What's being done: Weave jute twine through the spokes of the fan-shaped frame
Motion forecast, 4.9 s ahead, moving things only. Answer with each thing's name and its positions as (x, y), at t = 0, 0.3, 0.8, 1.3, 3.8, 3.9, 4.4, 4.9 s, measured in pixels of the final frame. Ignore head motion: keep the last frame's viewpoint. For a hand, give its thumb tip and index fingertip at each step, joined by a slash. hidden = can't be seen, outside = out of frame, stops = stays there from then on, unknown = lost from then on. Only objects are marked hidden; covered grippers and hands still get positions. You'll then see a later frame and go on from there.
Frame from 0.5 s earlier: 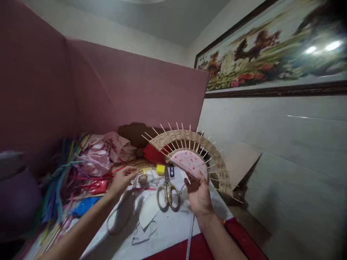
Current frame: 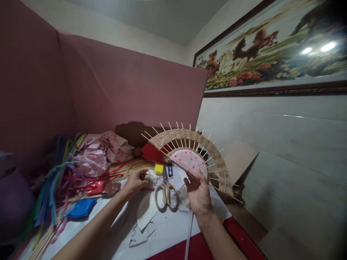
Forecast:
jute twine: (142, 181) (142, 184) (142, 186) (141, 186) hidden (123, 206) (130, 203) (124, 175)
left hand: (149, 182)/(152, 173) (150, 187)/(149, 180) (148, 185)/(146, 180) (144, 180)/(141, 180) (130, 187)/(138, 180) (134, 167)/(138, 166) (131, 179)/(132, 183) (124, 126)/(125, 127)

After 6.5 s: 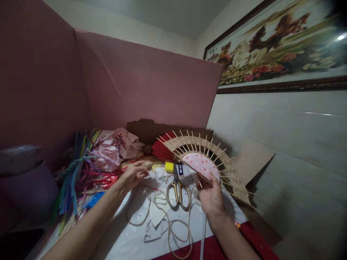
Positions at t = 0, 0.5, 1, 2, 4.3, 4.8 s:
fan-shaped woven frame with pink center: (203, 157) (202, 157) (202, 157) (200, 158) (176, 162) (161, 183)
jute twine: (147, 188) (143, 183) (141, 181) (145, 191) (161, 209) (161, 209)
left hand: (148, 167)/(149, 160) (142, 134)/(143, 127) (149, 130)/(148, 128) (151, 164)/(149, 160) unknown
right hand: (210, 173)/(206, 170) (209, 173)/(207, 169) (208, 173)/(206, 169) (208, 174)/(204, 169) (201, 181)/(195, 171) (196, 186)/(189, 177)

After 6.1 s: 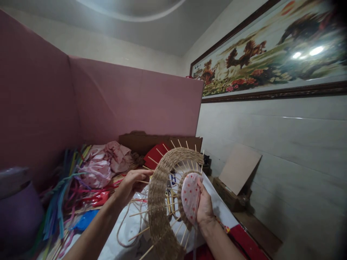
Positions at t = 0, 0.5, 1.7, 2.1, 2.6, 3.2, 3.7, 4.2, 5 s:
fan-shaped woven frame with pink center: (175, 191) (176, 192) (178, 188) (182, 187) (183, 187) (185, 186) stops
jute twine: (127, 220) (127, 217) (142, 217) (143, 213) (142, 206) (141, 208) (146, 213) (147, 216) (144, 216)
left hand: (145, 176)/(154, 173) (146, 172)/(151, 172) (153, 176)/(153, 179) (158, 177)/(158, 181) (153, 169)/(161, 179) (158, 174)/(159, 181) (153, 179)/(156, 181) (156, 182)/(156, 186) (167, 183)/(163, 186)
right hand: (197, 181)/(190, 179) (197, 180)/(191, 177) (201, 179)/(194, 177) (204, 179)/(197, 176) (205, 179)/(198, 176) (207, 179)/(201, 176) stops

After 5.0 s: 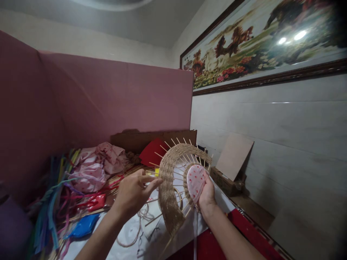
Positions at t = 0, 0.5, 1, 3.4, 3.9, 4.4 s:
fan-shaped woven frame with pink center: (184, 180) (185, 179) (185, 179) (193, 172) stops
jute twine: (140, 215) (139, 208) (138, 212) hidden (133, 222) (132, 223)
left hand: (161, 180)/(158, 183) (154, 173)/(159, 184) (158, 178)/(154, 192) unknown
right hand: (203, 172)/(197, 169) (204, 174)/(198, 170) (206, 174)/(200, 170) (217, 172)/(208, 166) stops

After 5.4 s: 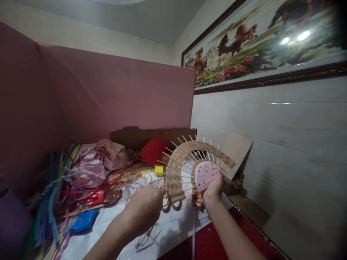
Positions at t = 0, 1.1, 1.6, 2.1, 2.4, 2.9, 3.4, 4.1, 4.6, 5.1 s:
jute twine: (130, 191) (130, 193) (127, 205) (128, 204) (128, 206) (127, 207) stops
left hand: (158, 197)/(161, 202) (163, 205)/(165, 202) (161, 206)/(167, 198) (158, 206)/(167, 196) (169, 208)/(173, 200) (165, 211)/(170, 208) (160, 201)/(160, 199) (164, 202)/(166, 206) (168, 206)/(168, 206) (163, 204)/(165, 207)

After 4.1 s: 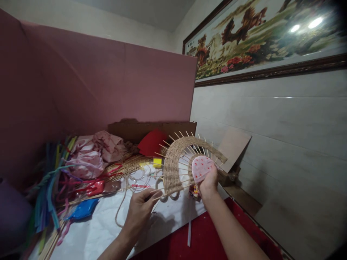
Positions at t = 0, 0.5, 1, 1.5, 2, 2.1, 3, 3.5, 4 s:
fan-shaped woven frame with pink center: (191, 164) (190, 165) (190, 164) (189, 164) (188, 166) (187, 166) (182, 169) stops
jute twine: (124, 199) (124, 199) (124, 199) (123, 200) (140, 214) (140, 215) (139, 217) (139, 213) (139, 212)
left hand: (162, 193)/(164, 196) (165, 196)/(166, 197) (161, 194)/(162, 197) (160, 193)/(161, 196) (150, 190)/(145, 194) (149, 190)/(144, 194) (156, 190)/(155, 198) (152, 188)/(152, 193) (152, 188)/(152, 193)
right hand: (212, 164)/(205, 159) (211, 164)/(203, 159) (211, 164)/(203, 159) (209, 164)/(202, 159) (207, 163)/(201, 160) (207, 163)/(201, 161) (203, 162)/(196, 160) stops

